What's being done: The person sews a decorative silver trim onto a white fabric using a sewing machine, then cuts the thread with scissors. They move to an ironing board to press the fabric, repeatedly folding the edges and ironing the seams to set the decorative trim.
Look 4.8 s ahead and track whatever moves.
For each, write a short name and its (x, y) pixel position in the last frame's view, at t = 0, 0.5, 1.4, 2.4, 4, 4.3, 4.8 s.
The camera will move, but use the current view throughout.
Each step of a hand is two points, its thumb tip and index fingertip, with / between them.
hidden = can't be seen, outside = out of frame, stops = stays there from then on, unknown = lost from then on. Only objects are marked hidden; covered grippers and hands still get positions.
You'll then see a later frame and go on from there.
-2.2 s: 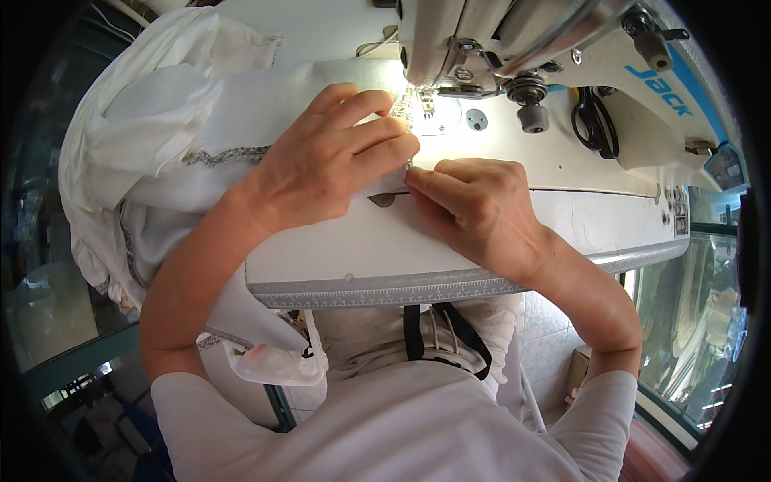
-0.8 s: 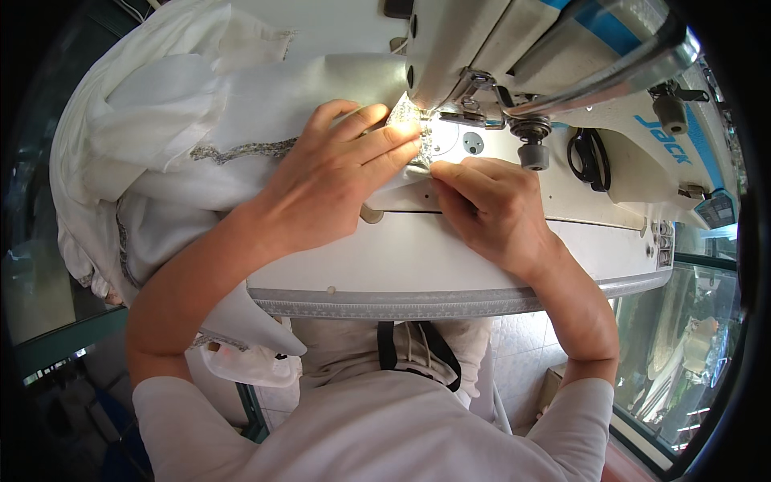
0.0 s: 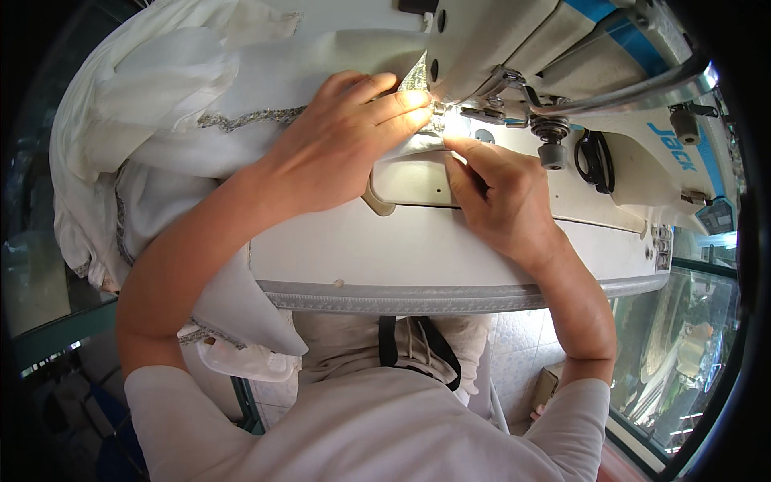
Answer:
white garment with silver trim: (187, 127) (172, 124) (161, 128) (149, 198) (193, 163) (204, 155) (194, 158)
left hand: (378, 139)/(422, 111) (364, 96)/(414, 82) (377, 72)/(401, 69) (235, 210)/(258, 197) (359, 168)/(412, 145) (349, 190)/(405, 166) (346, 199)/(413, 150)
right hand: (453, 162)/(447, 148) (452, 170)/(450, 145) (436, 163)/(444, 136) (418, 176)/(424, 170) (431, 203)/(438, 196) (427, 203)/(435, 212) (446, 140)/(464, 140)

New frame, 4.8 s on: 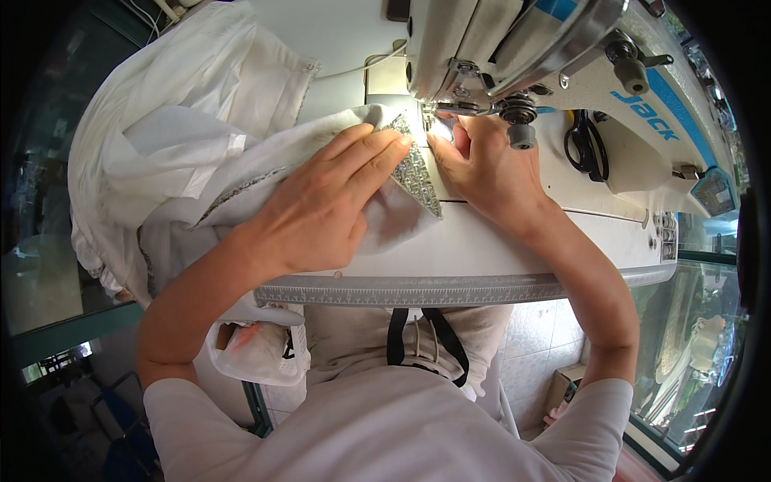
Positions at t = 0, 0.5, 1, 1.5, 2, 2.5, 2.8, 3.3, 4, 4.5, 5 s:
white garment with silver trim: (205, 163) (212, 144) (212, 134) (207, 141) (191, 136) (154, 195) (160, 201) (189, 178) (179, 134) (193, 133) (187, 141)
left hand: (345, 198)/(404, 149) (350, 187)/(417, 141) (348, 184)/(420, 141) (351, 176)/(419, 135) (357, 147)/(417, 114) (289, 180)/(321, 139) (246, 186)/(249, 137) (279, 95)/(280, 65) (340, 57)/(334, 57) (337, 63)/(339, 52) (314, 149)/(360, 133)
right hand: (438, 139)/(457, 138) (442, 153)/(448, 148) (453, 138)/(476, 143) (453, 133)/(483, 142) (477, 150)/(481, 147) (365, 194)/(375, 168) (299, 94)/(309, 65) (397, 197)/(393, 181) (279, 277)/(272, 223) (353, 201)/(364, 198) (376, 208)/(381, 208)

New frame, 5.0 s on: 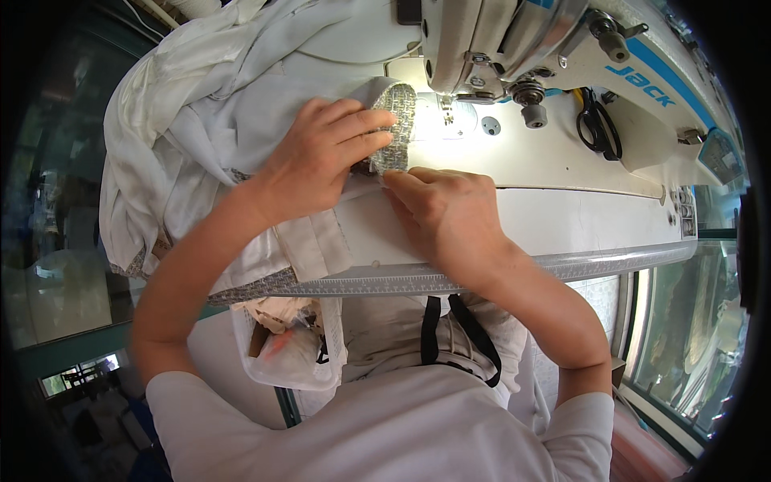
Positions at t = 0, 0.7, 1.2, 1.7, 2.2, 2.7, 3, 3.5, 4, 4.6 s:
white garment with silver trim: (223, 145) (243, 159) (245, 155) (243, 164) (236, 155) (237, 146) (229, 172) (227, 193) (225, 191) (216, 192)
left hand: (345, 148)/(388, 130) (399, 132)/(428, 106) (401, 151)/(438, 121) (409, 153)/(440, 130) (400, 135)/(433, 112) (396, 125)/(418, 102) (368, 182)/(401, 149) (368, 204)/(393, 178) (369, 205)/(393, 177) (368, 183)/(393, 172)
right hand: (408, 199)/(413, 199) (468, 160)/(462, 150) (470, 178)/(461, 165) (471, 178)/(465, 165) (466, 165)/(459, 151) (477, 164)/(469, 147) (463, 168)/(465, 152) (509, 169)/(514, 172) (479, 173)/(492, 179) (460, 216)/(457, 196)

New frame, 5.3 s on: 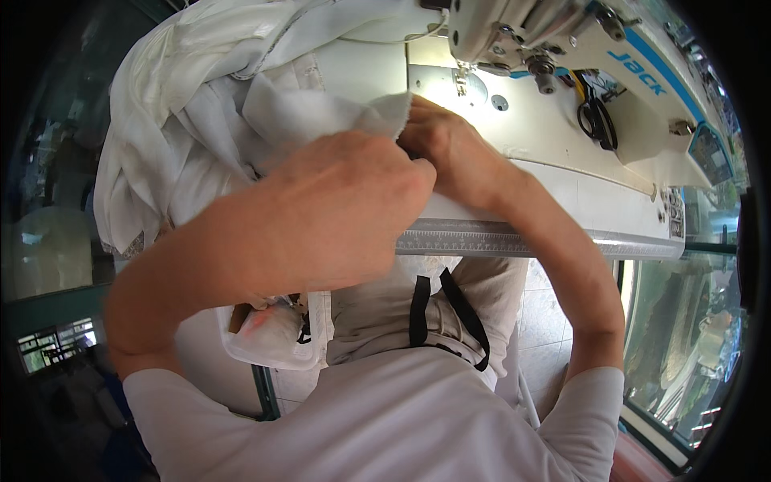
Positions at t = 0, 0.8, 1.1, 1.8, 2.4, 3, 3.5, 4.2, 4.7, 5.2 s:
white garment with silver trim: (223, 127) (248, 115) (253, 98) (254, 95) (254, 97) (251, 99) (266, 85) (226, 123) (207, 163) (215, 144)
black-handled scissors: (595, 117) (595, 117) (595, 117) (595, 117) (595, 117) (595, 117) (595, 117) (595, 117) (595, 117) (586, 90)
left hand: (360, 202)/(377, 200) (395, 177)/(426, 144) (404, 123)/(439, 95) (410, 98)/(444, 86) (424, 136)/(449, 111) (418, 122)/(446, 96) (420, 105)/(445, 87) (364, 164)/(395, 142) (355, 225)/(370, 210) (384, 127)/(404, 92)
right hand: (412, 157)/(384, 146) (457, 175)/(448, 160) (469, 136)/(457, 122) (470, 125)/(465, 117) (470, 142)/(466, 131) (470, 130)/(463, 118) (525, 132)/(524, 118) (544, 267)/(570, 216) (524, 197)/(529, 177) (580, 102)/(593, 87)

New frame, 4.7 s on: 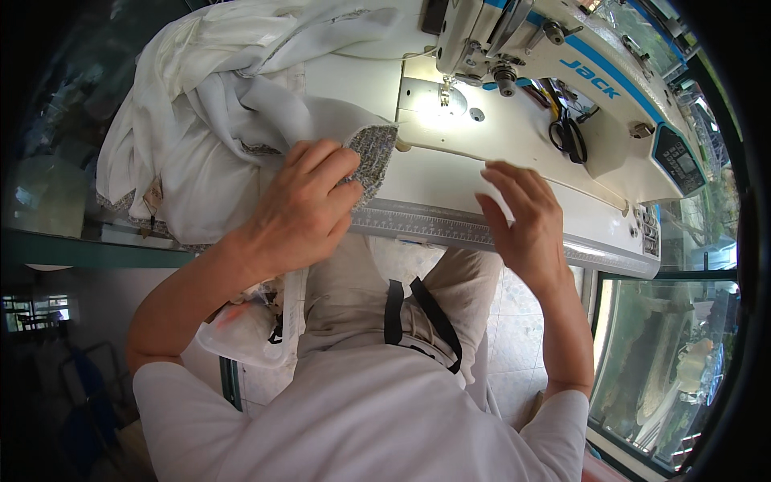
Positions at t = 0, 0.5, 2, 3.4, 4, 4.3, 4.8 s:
white garment with silver trim: (223, 127) (229, 119) (243, 102) (229, 134) (37, 324) (147, 465) outside
black-handled scissors: (566, 129) (564, 113) (528, 254) (532, 106) hidden hidden hidden
left hand: (337, 203)/(352, 189) (374, 128)/(396, 100) (421, 193)/(413, 126) (222, 69)/(199, 43) unknown
right hand: (494, 198)/(499, 179) (558, 124)/(572, 112) (490, 299)/(501, 268) (351, 113)/(339, 74) unknown

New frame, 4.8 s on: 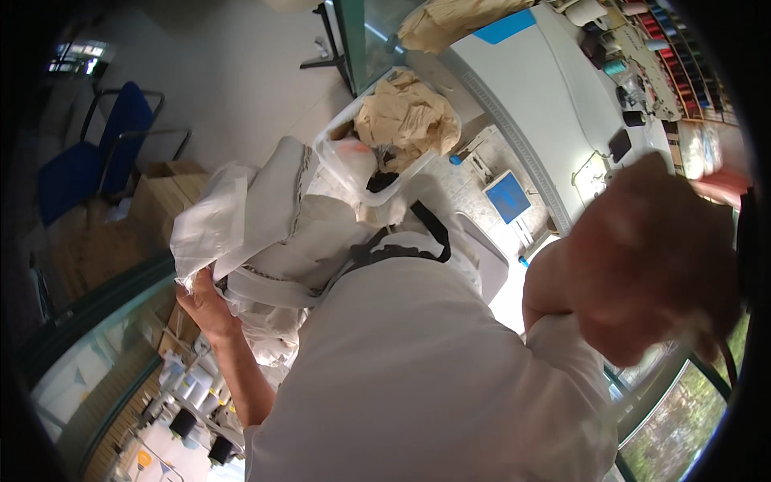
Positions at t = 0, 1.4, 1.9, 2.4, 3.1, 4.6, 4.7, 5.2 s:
white garment with silver trim: (265, 241) (149, 36) outside outside hidden hidden hidden hidden
left hand: (202, 266)/(200, 251) (113, 39)/(111, 45) unknown
right hand: (699, 340)/(681, 314) outside unknown

